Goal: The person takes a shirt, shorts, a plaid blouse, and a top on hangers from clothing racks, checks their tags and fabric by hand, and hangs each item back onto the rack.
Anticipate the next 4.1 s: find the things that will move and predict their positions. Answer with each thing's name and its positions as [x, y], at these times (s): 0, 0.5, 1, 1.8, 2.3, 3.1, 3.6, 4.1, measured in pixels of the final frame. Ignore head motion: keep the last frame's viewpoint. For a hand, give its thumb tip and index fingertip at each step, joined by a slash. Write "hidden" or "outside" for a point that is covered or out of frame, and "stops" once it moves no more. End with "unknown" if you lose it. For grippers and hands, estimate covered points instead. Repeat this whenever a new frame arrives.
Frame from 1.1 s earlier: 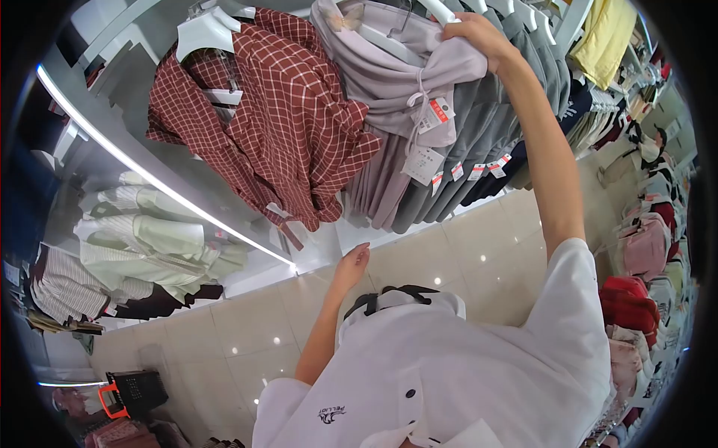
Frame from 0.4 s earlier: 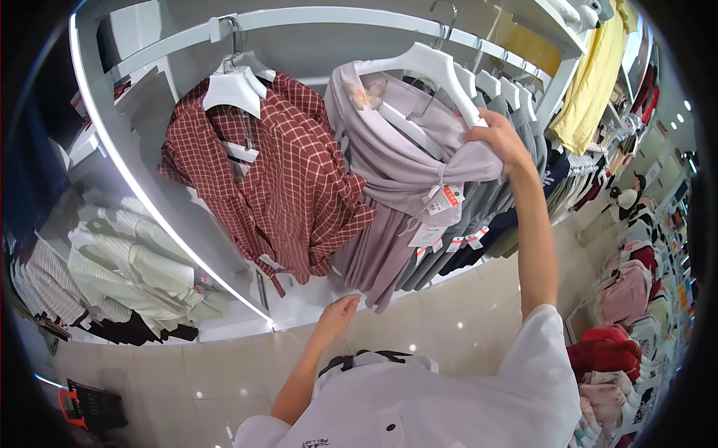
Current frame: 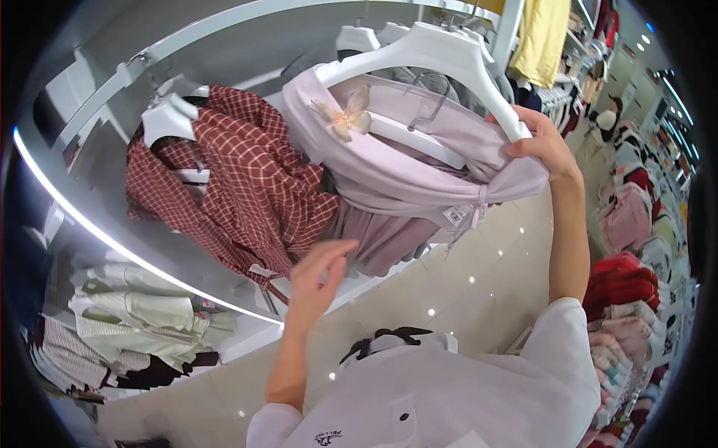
lilac top and skirt set on a white hanger: [409, 168] [454, 254] [446, 262] [460, 214] [451, 224] [427, 284] [441, 264] [441, 204]
left hand: [342, 258]/[349, 241] [355, 190]/[349, 147] [349, 196]/[336, 158] [357, 142]/[305, 122] [362, 155]/[308, 139] [312, 240]/[281, 207] [350, 197]/[334, 161] [342, 137]/[328, 98]
right hand: [513, 154]/[490, 123] [566, 245]/[543, 204] [550, 206]/[526, 173] [538, 103]/[535, 79] [530, 111]/[520, 91] [523, 189]/[519, 157] [538, 233]/[531, 203] [514, 189]/[494, 157]

